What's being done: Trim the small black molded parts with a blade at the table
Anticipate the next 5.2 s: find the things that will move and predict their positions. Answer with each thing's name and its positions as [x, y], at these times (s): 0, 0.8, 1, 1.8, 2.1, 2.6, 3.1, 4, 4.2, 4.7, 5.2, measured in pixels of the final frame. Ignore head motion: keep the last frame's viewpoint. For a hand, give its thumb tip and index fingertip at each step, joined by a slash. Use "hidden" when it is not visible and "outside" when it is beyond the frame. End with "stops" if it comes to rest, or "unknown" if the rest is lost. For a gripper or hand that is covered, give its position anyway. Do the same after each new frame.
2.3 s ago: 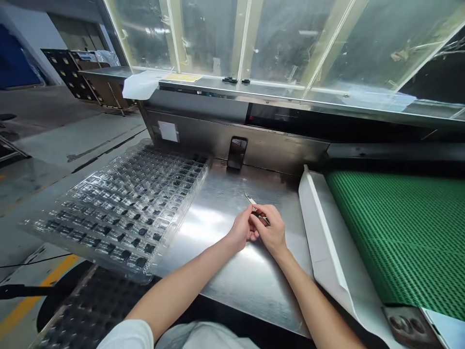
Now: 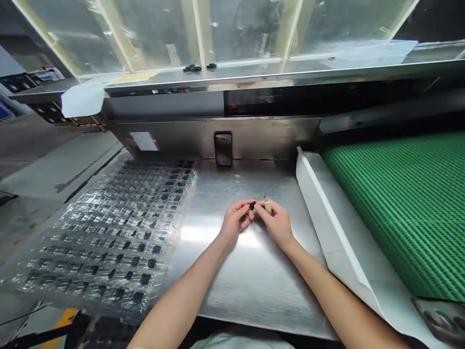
craft knife with cream handle: [267, 206] [261, 209] [265, 206] [262, 207] [262, 207] [262, 207] [257, 209] [257, 212] [257, 212] [260, 208] [264, 210]
left hand: [250, 205]/[254, 203] [250, 202]/[252, 204] [252, 204]/[253, 205] [251, 205]/[254, 204] [252, 204]/[257, 204] [252, 206]/[254, 206] [246, 204]/[247, 201] [245, 203]/[245, 202] [246, 203]/[245, 202] [244, 202]/[245, 201] [255, 209]/[253, 209]
right hand: [255, 205]/[254, 209] [255, 208]/[255, 214] [256, 205]/[255, 203] [254, 208]/[260, 218] [255, 207]/[257, 218] [256, 207]/[258, 215] [254, 207]/[264, 221] [252, 208]/[262, 221] [252, 208]/[263, 221] [255, 205]/[265, 219] [257, 205]/[258, 214]

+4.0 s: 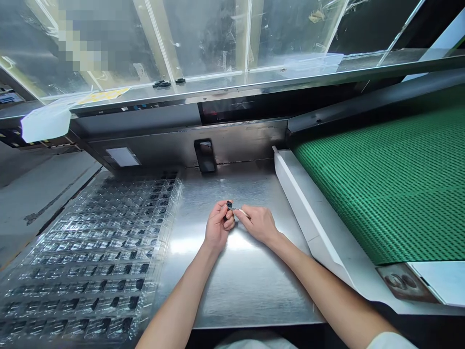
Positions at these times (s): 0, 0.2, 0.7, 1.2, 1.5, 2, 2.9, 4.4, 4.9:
small black molded part: [229, 205] [229, 205] [228, 204] [236, 209] [226, 213] [230, 210] [234, 217] [231, 205] [232, 205]
left hand: [229, 205]/[230, 204] [229, 205]/[230, 204] [227, 205]/[230, 203] [239, 209]/[238, 210] [226, 203]/[224, 206] [228, 204]/[228, 207] [238, 207]/[239, 209] [232, 206]/[235, 200] [233, 205]/[235, 200]
right hand: [236, 209]/[249, 220] [236, 209]/[249, 220] [239, 206]/[251, 218] [241, 206]/[244, 214] [239, 208]/[240, 212] [238, 213]/[231, 212] [238, 211]/[237, 214] [242, 204]/[240, 211] [239, 207]/[242, 216]

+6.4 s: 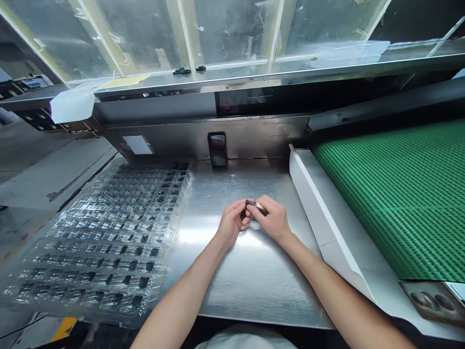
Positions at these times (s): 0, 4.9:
small black molded part: [248, 205] outside
left hand: [248, 203]/[252, 202] outside

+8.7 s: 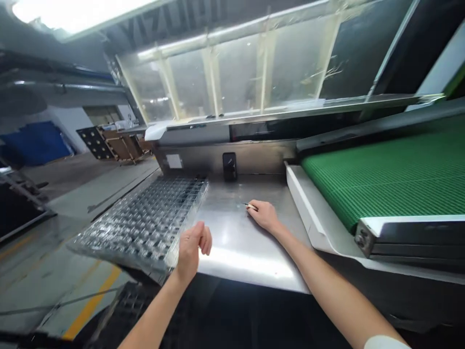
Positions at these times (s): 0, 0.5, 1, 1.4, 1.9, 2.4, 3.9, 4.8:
craft knife with cream handle: [250, 207] [260, 203] [270, 199] [271, 199] [270, 200] [271, 195] [254, 191] [254, 192]
left hand: [202, 220]/[199, 247] [267, 193]/[264, 202] [268, 194]/[268, 196] [267, 193]/[268, 198] [264, 193]/[267, 197] [271, 199]/[273, 201] [258, 193]/[256, 199] [260, 194]/[256, 199]
right hand: [249, 205]/[250, 210] [269, 190]/[265, 201] [262, 193]/[261, 195] [263, 195]/[261, 195] [262, 198]/[262, 195] [262, 199]/[263, 194] [257, 196]/[255, 199] [258, 198]/[255, 200]

